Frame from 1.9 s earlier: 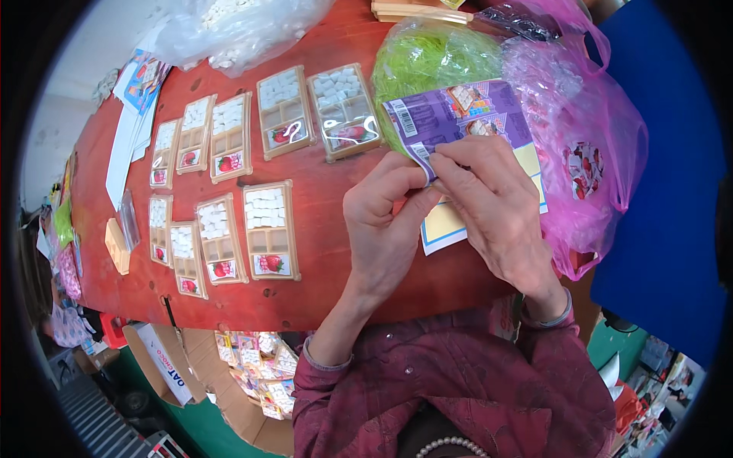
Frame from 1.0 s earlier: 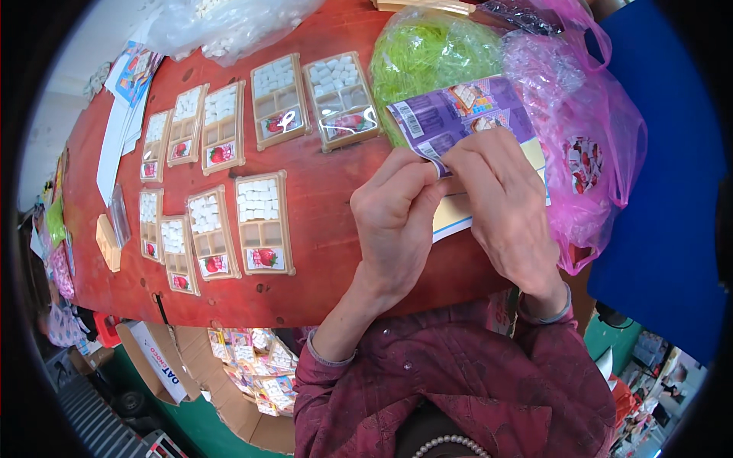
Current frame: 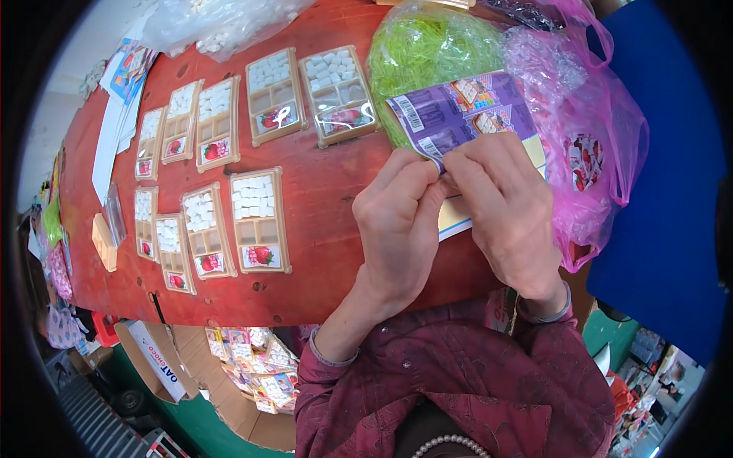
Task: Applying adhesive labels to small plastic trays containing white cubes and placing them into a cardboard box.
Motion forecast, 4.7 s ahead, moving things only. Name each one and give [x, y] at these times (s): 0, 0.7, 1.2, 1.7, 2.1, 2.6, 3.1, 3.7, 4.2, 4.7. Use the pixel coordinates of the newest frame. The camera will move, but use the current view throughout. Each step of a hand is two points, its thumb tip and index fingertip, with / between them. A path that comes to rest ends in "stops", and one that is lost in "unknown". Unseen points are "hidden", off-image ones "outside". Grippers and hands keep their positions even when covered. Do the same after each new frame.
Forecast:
yellow label backing sheet with blue lines: [470, 161] [467, 175] [467, 167] [465, 168] [466, 169] [458, 173] [522, 98] [493, 94] stops
purple adhesive label strip: [486, 123] [473, 122] [481, 129] [475, 130] [463, 141] [622, 155] [642, 246] [615, 245] [600, 258] [544, 237]
purple adhesive label strip: [463, 95] [453, 100] [459, 104] [455, 103] [458, 106] [476, 86] [562, 34] [523, 53] stops
tan plastic tray of white cubes: [339, 94] [339, 94] [339, 94] [339, 94] [339, 94] hidden hidden [334, 96] [362, 207] [373, 226]
left hand: [444, 182]/[437, 177] [435, 182]/[427, 169] [439, 197]/[433, 193] [436, 195]/[431, 190] [438, 195]/[432, 190] [375, 194]/[366, 185] [442, 55]/[446, 46] [351, 64]/[336, 42] [388, 187]/[365, 145] [439, 319]/[432, 230]
right hand: [461, 191]/[457, 165] [455, 173]/[449, 154] [459, 194]/[455, 173] [452, 186]/[452, 170] [458, 169]/[461, 167] [675, 179]/[669, 158] [686, 227]/[689, 225] [659, 206]/[663, 195] [643, 202]/[634, 182] [589, 230]/[576, 226]

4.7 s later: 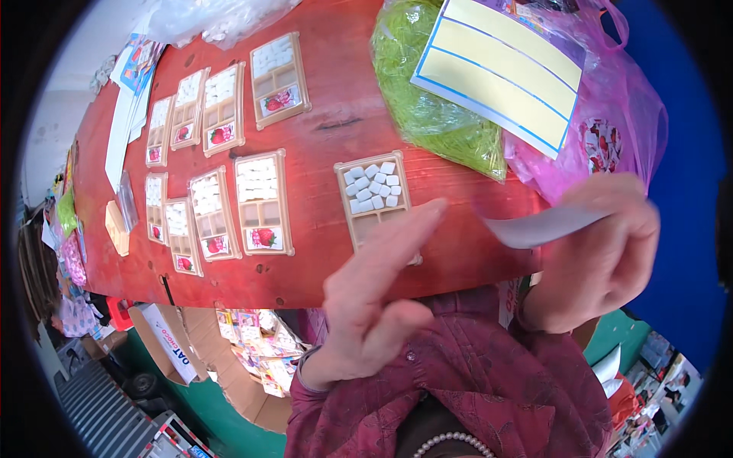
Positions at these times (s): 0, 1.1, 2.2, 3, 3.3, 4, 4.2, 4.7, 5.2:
purple adhesive label strip: [550, 223] [382, 251] [383, 232] [384, 227] [380, 236] [351, 298] [354, 299] [347, 306] [352, 308]
tan plastic tray of white cubes: [377, 208] [377, 208] [377, 208] [377, 208] [371, 219] [342, 281] [342, 283] [325, 279] [351, 270]
left hand: [431, 308]/[428, 212] [361, 254]/[332, 222] [356, 237]/[335, 221] [356, 228]/[340, 221] [350, 241]/[330, 233] [339, 321]/[338, 305] [347, 318]/[349, 301] [347, 326]/[331, 302] [357, 317]/[352, 299]
right hand: [601, 219]/[587, 213] [423, 248]/[427, 217] [415, 226]/[422, 220] [413, 216]/[427, 214] [409, 226]/[424, 221] [373, 283]/[389, 273] [371, 285]/[388, 273] [372, 288]/[379, 266] [389, 289]/[377, 275]

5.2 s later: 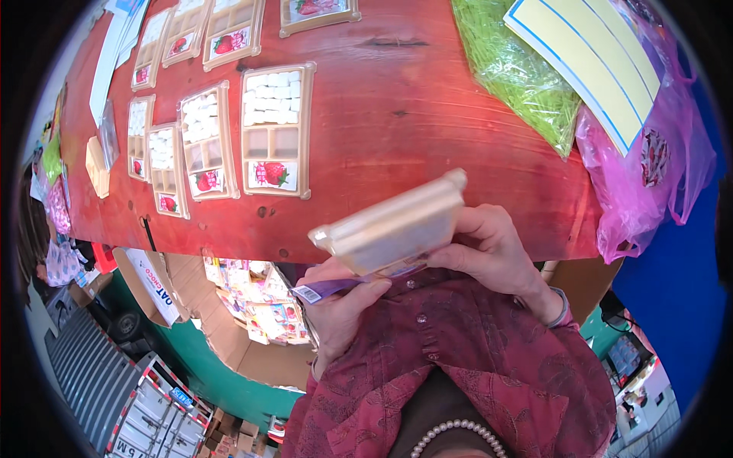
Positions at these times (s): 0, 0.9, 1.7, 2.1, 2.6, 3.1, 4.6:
purple adhesive label strip: [378, 273] [433, 273] [426, 278] [423, 285] [424, 287] [424, 283] [415, 229]
tan plastic tray of white cubes: [389, 229] [462, 299] [440, 301] [434, 304] [435, 306] [434, 303] [419, 198]
left hand: [380, 283]/[376, 260] [412, 281]/[404, 278] [421, 274]/[401, 277] [416, 279]/[393, 282] [414, 284]/[392, 285] [417, 272]/[395, 279] [394, 229]/[416, 204]
right hand: [431, 257]/[417, 237] [459, 271]/[453, 256] [456, 286]/[447, 269] [453, 292]/[445, 276] [452, 294]/[445, 279] [454, 290]/[448, 277] [437, 237]/[432, 213]

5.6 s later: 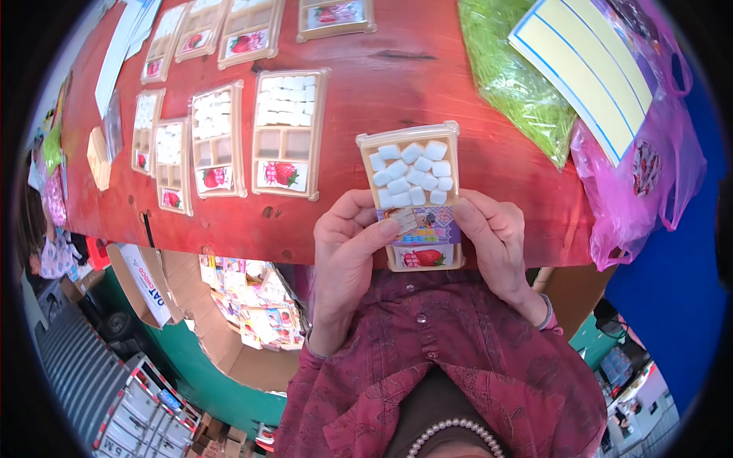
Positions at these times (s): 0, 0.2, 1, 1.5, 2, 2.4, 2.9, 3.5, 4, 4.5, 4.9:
yellow label backing sheet with blue lines: [588, 69] [588, 69] [588, 69] [588, 69] [600, 56] [586, 70] [515, 153] [485, 208] [477, 223] [475, 214] [518, 102]
purple adhesive label strip: [419, 226] [426, 233] [240, 340] hidden hidden hidden hidden hidden hidden hidden hidden
purple adhesive label strip: [626, 34] [626, 34] [626, 34] [626, 34] [620, 27] [592, 25] [542, 93] [518, 146] [509, 169] [538, 136] [682, 223]
tan plastic tray of white cubes: [413, 197] [421, 208] [239, 341] hidden hidden hidden hidden hidden hidden hidden hidden
left hand: [390, 223]/[391, 195] [391, 232]/[392, 206] [244, 351]/[247, 342] [248, 309]/[242, 306] [201, 255]/[205, 233] [403, 85]/[430, 73] [435, 99]/[438, 83] [442, 168]/[451, 156] [446, 171]/[447, 165] [415, 175]/[420, 168] [383, 40]/[396, 41]
right hand: [456, 209]/[433, 200] [460, 210]/[438, 207] [410, 207]/[402, 196] [421, 218]/[412, 202] [591, 125]/[603, 85] [618, 158]/[624, 131] [513, 240]/[528, 184] [463, 163]/[463, 125] [480, 181]/[467, 151] [574, 129]/[561, 132] [704, 258]/[709, 240]

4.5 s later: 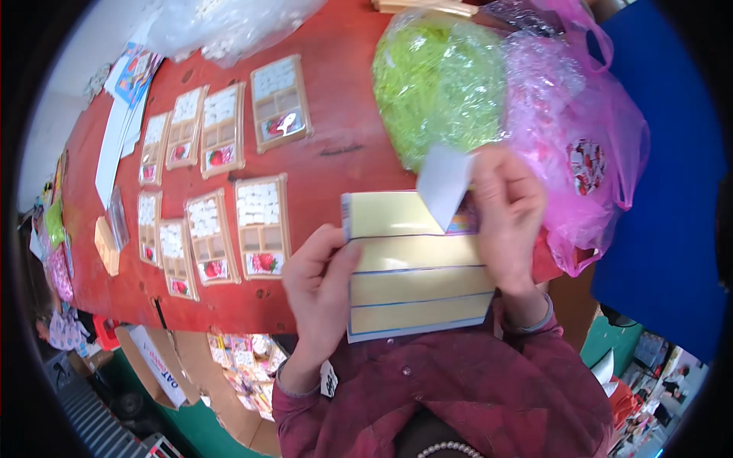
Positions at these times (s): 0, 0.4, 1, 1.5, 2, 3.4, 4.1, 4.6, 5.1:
yellow label backing sheet with blue lines: [417, 266] [424, 164] [506, 86] stops
purple adhesive label strip: [447, 187] [645, 193] [601, 247] [494, 251] [364, 239] [318, 260] [319, 255] [312, 306] [304, 320]
tan plastic tray of white cubes: [263, 227] [265, 226] [269, 224] [312, 237] [332, 247] [332, 247] [334, 246] [318, 300] [312, 313]
left hand: [357, 246]/[360, 240] [304, 155]/[314, 152] [280, 183]/[272, 160] [324, 243]/[294, 214] [377, 358]/[337, 237] [299, 266]/[292, 254] [306, 261]/[294, 250] [310, 334]/[296, 330] [317, 342]/[303, 335]
right hand: [473, 170]/[464, 176] [676, 212]/[676, 191] [644, 215]/[645, 204] [555, 177]/[530, 148] [357, 311]/[349, 280] [370, 269]/[368, 229] [368, 261]/[372, 230] [352, 305]/[350, 270] [351, 303]/[352, 276]

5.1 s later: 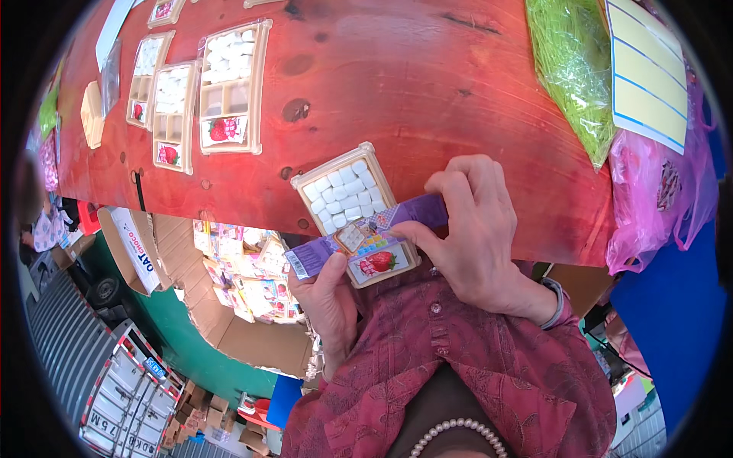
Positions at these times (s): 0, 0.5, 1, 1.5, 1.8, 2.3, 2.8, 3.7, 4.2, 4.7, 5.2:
purple adhesive label strip: [366, 232] [380, 262] [454, 258] [459, 288] [462, 285] [460, 287] [468, 284] [437, 217] [435, 211] [308, 269] [301, 316]
tan plastic tray of white cubes: [357, 216] [375, 228] [474, 297] [499, 321] [494, 316] [480, 316] [485, 312] [434, 188] [424, 187] [284, 268] [300, 313]
left hand: [340, 253]/[322, 239] [346, 279]/[315, 261] [395, 298]/[408, 253] [448, 308]/[455, 263] [455, 289]/[464, 257] [455, 281]/[457, 247] [468, 292]/[475, 240] [399, 205]/[425, 185] [413, 231]/[415, 184] [302, 284]/[288, 258] [288, 317]/[286, 310]
right hand: [412, 216]/[434, 182] [413, 259]/[401, 235] [465, 269]/[448, 257] [508, 287]/[482, 288] [503, 285]/[482, 278] [487, 285]/[482, 270] [496, 288]/[490, 272] [467, 215]/[455, 184] [466, 199]/[453, 177] [432, 217]/[415, 205] [428, 205]/[412, 195]

